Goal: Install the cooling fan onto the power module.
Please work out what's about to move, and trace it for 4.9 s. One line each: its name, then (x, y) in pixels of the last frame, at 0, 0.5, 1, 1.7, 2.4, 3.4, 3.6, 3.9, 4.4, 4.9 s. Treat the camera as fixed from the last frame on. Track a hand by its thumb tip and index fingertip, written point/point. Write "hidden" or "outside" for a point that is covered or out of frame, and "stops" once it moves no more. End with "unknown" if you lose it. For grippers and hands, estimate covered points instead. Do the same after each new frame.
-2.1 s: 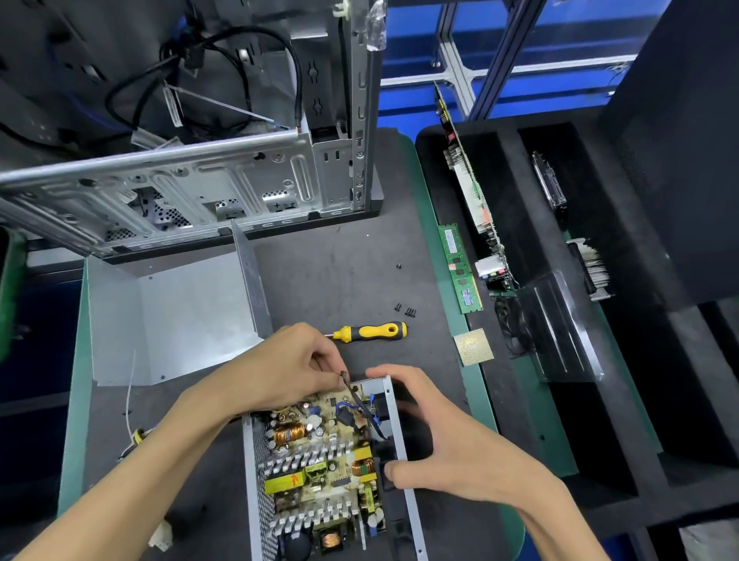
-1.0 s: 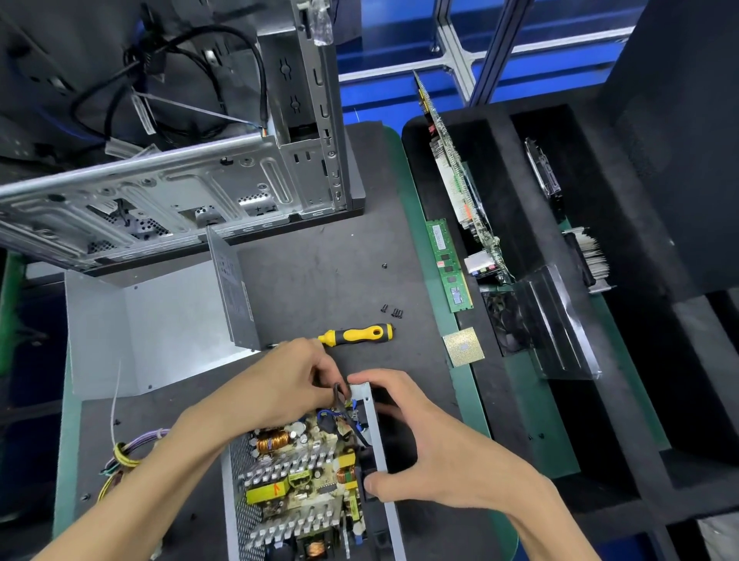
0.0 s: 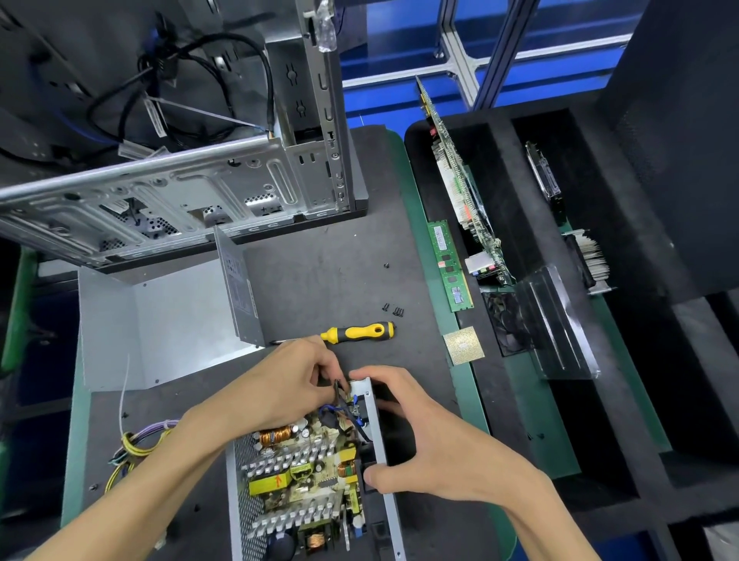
silver power supply unit with fan: (314, 477) (313, 478) (313, 485) (319, 478) (314, 469) (287, 513) (288, 515) (305, 508) (283, 515) (287, 513)
left hand: (337, 391)/(348, 394) (335, 392)/(338, 394) (334, 387)/(336, 390) (340, 384)/(332, 388) (408, 496)/(346, 458) (297, 545)/outside outside (265, 546)/(301, 521) (243, 558)/(283, 527) (205, 534)/(240, 524)
right hand: (364, 474)/(348, 372) (364, 473)/(349, 374) (363, 472)/(348, 378) (369, 457)/(353, 372) (387, 404)/(365, 375) (330, 459)/(312, 444) (325, 464)/(313, 437) (328, 492)/(308, 453) (295, 503)/(315, 419) (348, 452)/(330, 442)

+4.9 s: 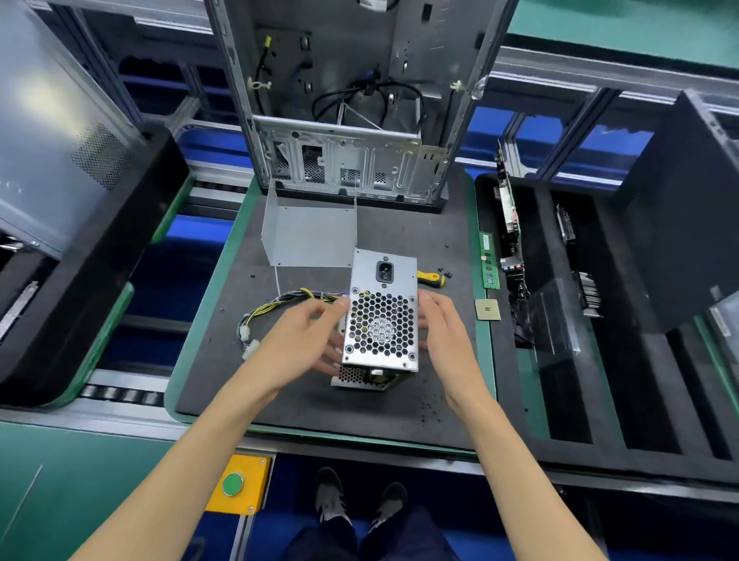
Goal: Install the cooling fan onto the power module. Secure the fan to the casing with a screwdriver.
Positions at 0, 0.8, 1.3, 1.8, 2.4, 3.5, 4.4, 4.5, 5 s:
yellow and black screwdriver: (425, 278) (425, 278) (413, 272) (497, 267) (490, 273) (436, 263) (442, 275) (436, 273) (431, 272)
small black screw: hidden hidden hidden hidden (444, 272) (389, 210) (413, 200) (403, 196) (390, 207)
left hand: (346, 297)/(349, 318) (424, 237)/(424, 241) (397, 235)/(402, 236) (424, 244)/(434, 248) (436, 266)/(442, 270) (382, 210)/(391, 214) (339, 242)/(333, 251) (348, 256)/(340, 266) (363, 284)/(379, 284)
right hand: (423, 296)/(411, 293) (444, 283)/(441, 277) (415, 270)/(410, 262) (499, 262)/(501, 279) (495, 268)/(479, 279) (434, 252)/(415, 272) (433, 287)/(436, 273) (430, 276)/(425, 262) (434, 281)/(426, 269)

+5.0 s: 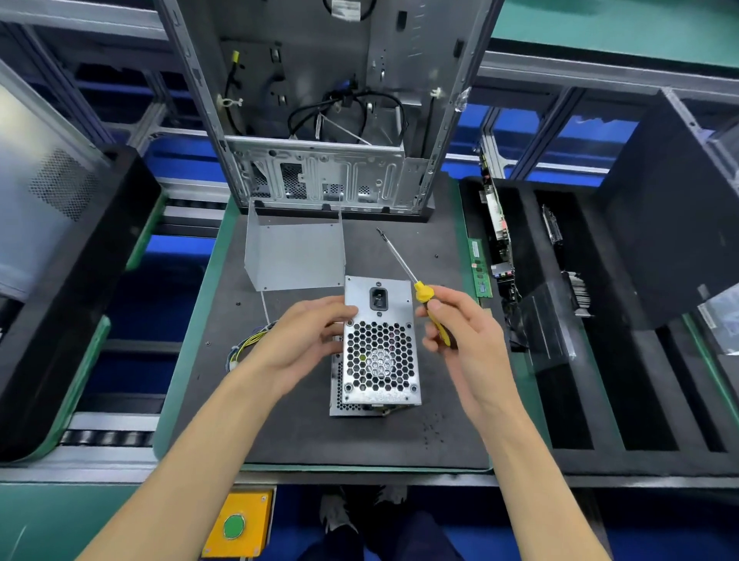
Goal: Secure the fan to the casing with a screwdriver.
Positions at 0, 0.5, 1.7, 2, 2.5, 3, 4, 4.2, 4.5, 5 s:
yellow and black screwdriver: (426, 297) (418, 295) (407, 297) stops
small black screw: (380, 232) (371, 233) (355, 241) stops
left hand: (357, 313)/(373, 311) (349, 306)/(363, 314) (344, 348)/(364, 338) (347, 341)/(363, 325) (347, 353)/(367, 331) (348, 351)/(363, 328) (355, 330)/(371, 328) (366, 355)/(369, 331) (358, 354)/(362, 330) (364, 355)/(364, 330)
right hand: (430, 307)/(421, 295) (424, 303)/(413, 292) (414, 306)/(404, 295) stops

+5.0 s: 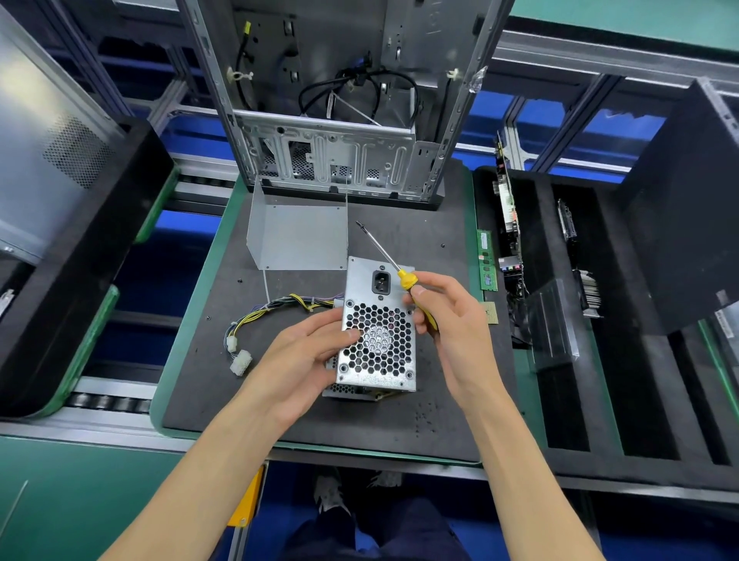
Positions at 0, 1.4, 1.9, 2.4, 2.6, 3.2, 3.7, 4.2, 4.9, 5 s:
yellow and black screwdriver: (410, 283) (420, 267) (412, 254) (386, 253) (382, 253) (367, 252) (344, 247) (339, 243) stops
small black screw: (360, 226) (348, 239) (348, 306) (338, 304) (339, 303) (340, 304) (332, 305) (327, 304) stops
right hand: (415, 292)/(408, 280) (438, 279)/(434, 272) (430, 228)/(421, 233) (389, 231)/(388, 233) (386, 233)/(383, 233) (343, 225)/(359, 224) (333, 196)/(343, 196) (354, 184)/(313, 179) (330, 195)/(329, 196) (349, 191)/(307, 186)

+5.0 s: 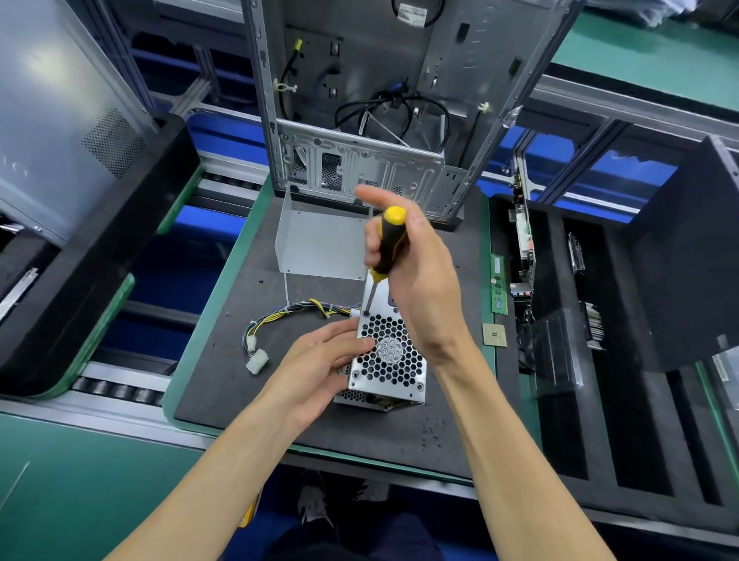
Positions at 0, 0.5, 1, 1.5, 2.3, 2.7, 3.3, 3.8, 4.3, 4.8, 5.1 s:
yellow and black screwdriver: (382, 260) (378, 262) (379, 265) (380, 260) (484, 255) (547, 315) (554, 313) (552, 284) (540, 274) (541, 306) (540, 329)
small black screw: hidden hidden hidden hidden hidden hidden hidden (499, 272) (498, 273) (469, 307) (458, 336)
left hand: (374, 344)/(376, 324) (373, 343)/(376, 323) (373, 344)/(377, 324) (372, 344)/(376, 324) (374, 307)/(358, 283) (458, 283)/(472, 287) (449, 294)/(457, 300) (491, 277)/(494, 267) (493, 281)/(495, 273) (460, 309)/(470, 307) (451, 342)/(461, 339)
right hand: (401, 210)/(361, 201) (382, 216)/(370, 216) (374, 215)/(370, 210) (397, 217)/(360, 200) (507, 206)/(507, 214) (585, 289)/(580, 298) (582, 290)/(580, 296) (587, 263)/(584, 268) (582, 251)/(579, 258) (599, 283)/(590, 297) (608, 303)/(595, 323)

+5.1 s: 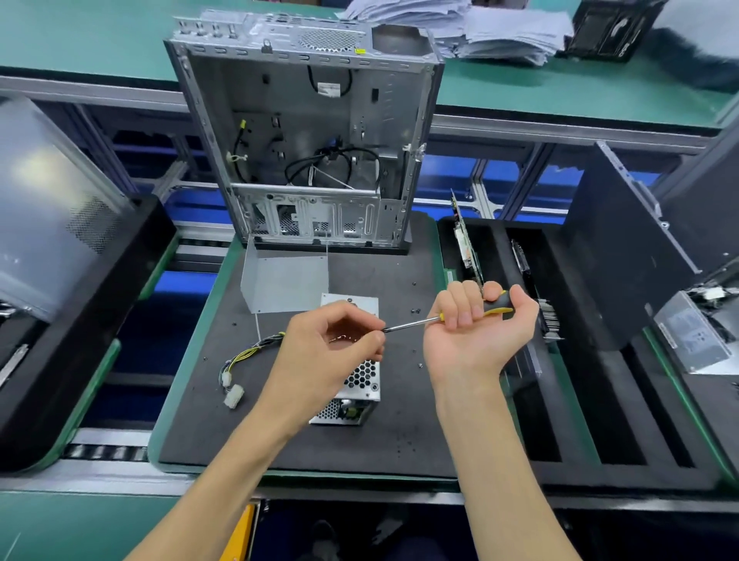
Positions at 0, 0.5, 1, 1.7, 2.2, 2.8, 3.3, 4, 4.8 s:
yellow and black screwdriver: (453, 315) (452, 330) (463, 360) (443, 357) (427, 356) (372, 348) (368, 341) (375, 348) (374, 352)
small black screw: (383, 331) (374, 349) (391, 386) (380, 385) (371, 388) (365, 390) (365, 391) (367, 394) (370, 395)
left hand: (377, 337)/(381, 331) (345, 343)/(330, 368) (353, 388)/(355, 394) (352, 393)/(358, 397) stops
right hand: (501, 284)/(488, 301) (504, 296)/(490, 314) (505, 326)/(494, 343) (468, 321)/(458, 340) (443, 320)/(437, 344) (374, 305)/(362, 311) (355, 305)/(366, 294) (371, 308)/(375, 307) (375, 309)/(353, 320)

